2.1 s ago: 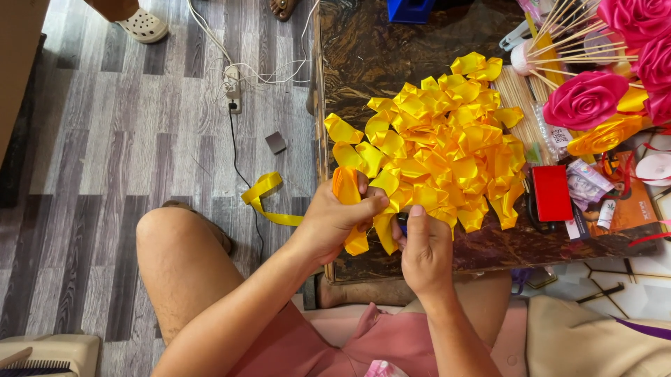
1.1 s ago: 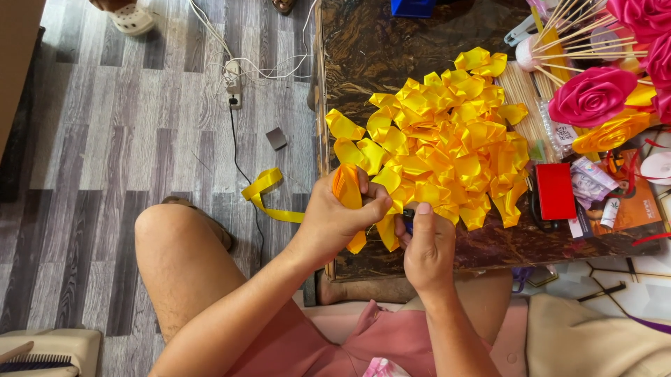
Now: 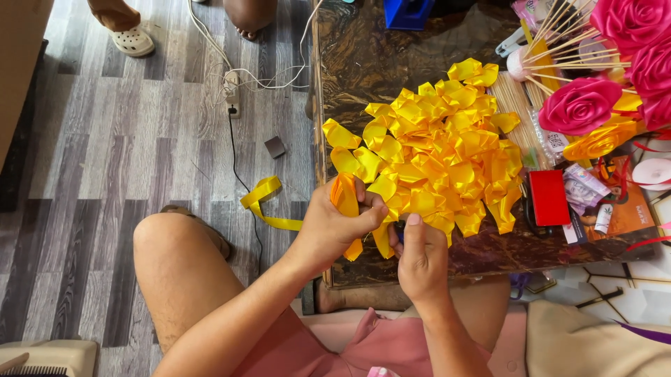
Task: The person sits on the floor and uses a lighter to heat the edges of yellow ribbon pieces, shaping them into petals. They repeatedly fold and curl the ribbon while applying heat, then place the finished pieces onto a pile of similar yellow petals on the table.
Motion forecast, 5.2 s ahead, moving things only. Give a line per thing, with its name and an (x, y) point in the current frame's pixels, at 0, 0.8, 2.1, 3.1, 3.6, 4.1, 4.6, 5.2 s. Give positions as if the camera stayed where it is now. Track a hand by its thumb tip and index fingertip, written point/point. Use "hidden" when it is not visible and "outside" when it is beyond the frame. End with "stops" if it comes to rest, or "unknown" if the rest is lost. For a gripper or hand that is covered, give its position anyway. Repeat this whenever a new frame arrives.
blue lighter: (401, 232) (441, 225) (441, 266) (445, 233) (464, 246) (437, 261) (439, 261) (453, 226)
yellow ribbon petal piece: (383, 237) (391, 243) (385, 210) (394, 224) (377, 188) (383, 196) (385, 199) (390, 202)
left hand: (399, 215)/(380, 201) (384, 213)/(364, 200) (380, 193)/(378, 191) (394, 217)/(378, 186) (381, 206)/(365, 181) (387, 211)/(371, 184) (388, 213)/(371, 186) (390, 217)/(375, 192)
right hand: (418, 210)/(387, 243) (388, 218)/(425, 234) (391, 234)/(423, 263) (399, 214)/(433, 235) (410, 221)/(440, 251) (398, 222)/(413, 250) (395, 225)/(421, 252) (398, 215)/(434, 239)

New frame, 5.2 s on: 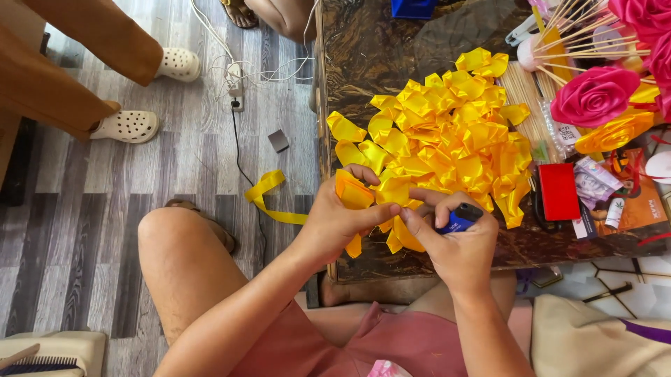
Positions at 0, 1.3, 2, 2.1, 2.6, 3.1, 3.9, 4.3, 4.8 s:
blue lighter: (459, 219) (482, 215) (469, 222) (467, 225) (440, 261) (426, 253) (421, 253) (419, 249) (416, 248)
stack of yellow-orange ribbon strips: (353, 196) (347, 195) (371, 213) (370, 209) (371, 216) (366, 221) (367, 220) stops
yellow ribbon petal piece: (394, 195) (430, 188) (419, 210) (414, 207) (419, 223) (418, 230) (416, 233) (415, 229) (414, 226)
left hand: (395, 210)/(379, 185) (397, 208)/(387, 186) (409, 230)/(400, 188) (407, 228)/(398, 189) (401, 241)/(393, 204) (403, 248)/(391, 209) (400, 248)/(393, 210) (399, 245)/(391, 206) (398, 241)/(388, 204)
right hand: (403, 208)/(439, 232) (429, 214)/(468, 226) (412, 230)/(452, 233) (414, 233)/(452, 236) (453, 255)/(435, 268) (437, 244)/(450, 272) (429, 245)/(437, 271) (433, 243)/(429, 265) (429, 242)/(427, 263)

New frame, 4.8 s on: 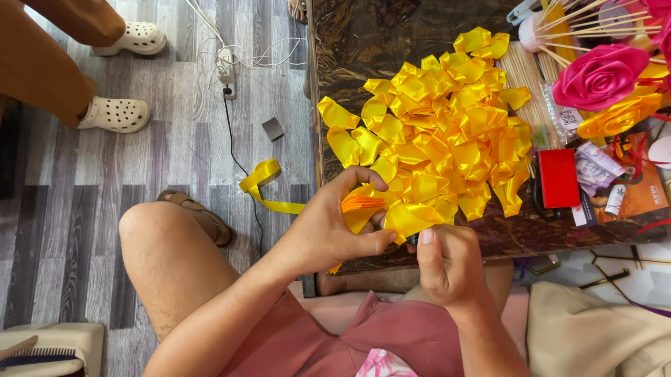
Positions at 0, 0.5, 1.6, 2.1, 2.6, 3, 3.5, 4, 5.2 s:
blue lighter: (413, 241) (450, 245) (471, 224) (462, 217) (482, 234) (464, 229) (460, 238) (468, 233) (443, 294)
stack of yellow-orange ribbon strips: (360, 208) (360, 208) (366, 214) (373, 222) (353, 208) (362, 217) stops
yellow ribbon petal piece: hidden hidden hidden (400, 216) (395, 246) (389, 261) (385, 261) (386, 261) (393, 264)
left hand: (394, 235)/(383, 196) (391, 229)/(380, 190) (379, 187)/(394, 195) (424, 212)/(419, 205) (397, 204)/(372, 202) (406, 239)/(385, 220) (406, 245)/(391, 217) (402, 240)/(391, 217) (405, 229)/(383, 211)
right hand: (426, 234)/(424, 256) (403, 235)/(436, 247) (422, 211)/(449, 228) (422, 205)/(447, 218) (432, 232)/(462, 238) (418, 226)/(447, 231) (410, 237)/(444, 244) (411, 225)/(449, 242) (414, 252)/(433, 264)

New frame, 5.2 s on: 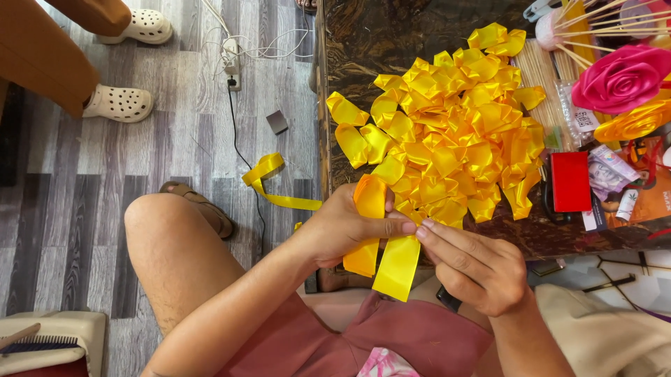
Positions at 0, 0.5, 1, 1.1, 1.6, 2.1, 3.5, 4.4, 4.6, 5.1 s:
blue lighter: (449, 297) (449, 299) (416, 236) (417, 231) (417, 228) (416, 229) (457, 223) (440, 254) (439, 260) (466, 229)
stack of yellow-orange ribbon strips: (367, 215) (371, 213) (352, 191) (352, 192) (352, 194) (352, 193) (351, 194) (351, 188) (354, 189) (358, 194)
yellow ribbon petal piece: (398, 265) (402, 271) (397, 224) (395, 225) (396, 226) (395, 224) (401, 230) (393, 196) stops
left hand: (411, 230)/(389, 211) (408, 232)/(391, 219) (399, 199)/(373, 188) (399, 201)/(374, 191) (401, 206)/(376, 192) (398, 203)/(375, 190) (399, 206)/(375, 193) (392, 187)/(370, 194) (394, 190)/(385, 191) (399, 194)/(389, 196)
right hand: (420, 254)/(439, 267) (416, 254)/(434, 267) (434, 208)/(399, 242) (432, 206)/(398, 235) (434, 202)/(402, 238) (430, 204)/(401, 242) (403, 210)/(443, 230) (411, 225)/(426, 246) (401, 222)/(422, 249) (420, 212)/(445, 233)

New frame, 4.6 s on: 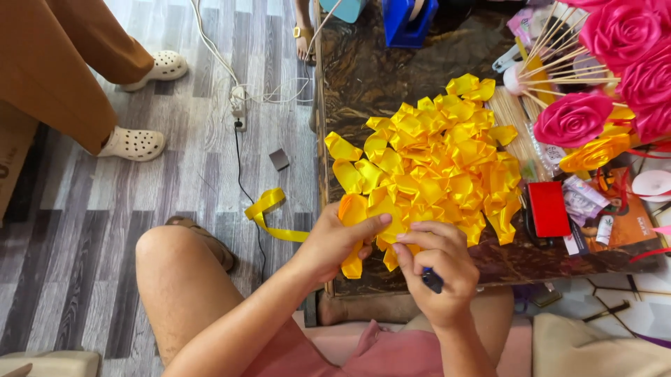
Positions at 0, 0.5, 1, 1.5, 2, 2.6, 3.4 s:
blue lighter: (431, 280) (456, 252) (447, 248) (443, 247) (446, 245) (455, 268) (454, 256)
left hand: (389, 218)/(380, 219) (393, 221)/(385, 223) (394, 227)/(375, 207) (393, 228)/(374, 211) (395, 233)/(386, 211) (388, 229)/(380, 208) (396, 234)/(378, 209)
right hand: (395, 246)/(415, 270) (413, 238)/(437, 257) (403, 236)/(431, 250) (401, 239)/(429, 249) (402, 237)/(430, 252) (405, 240)/(436, 270) (407, 237)/(434, 259)

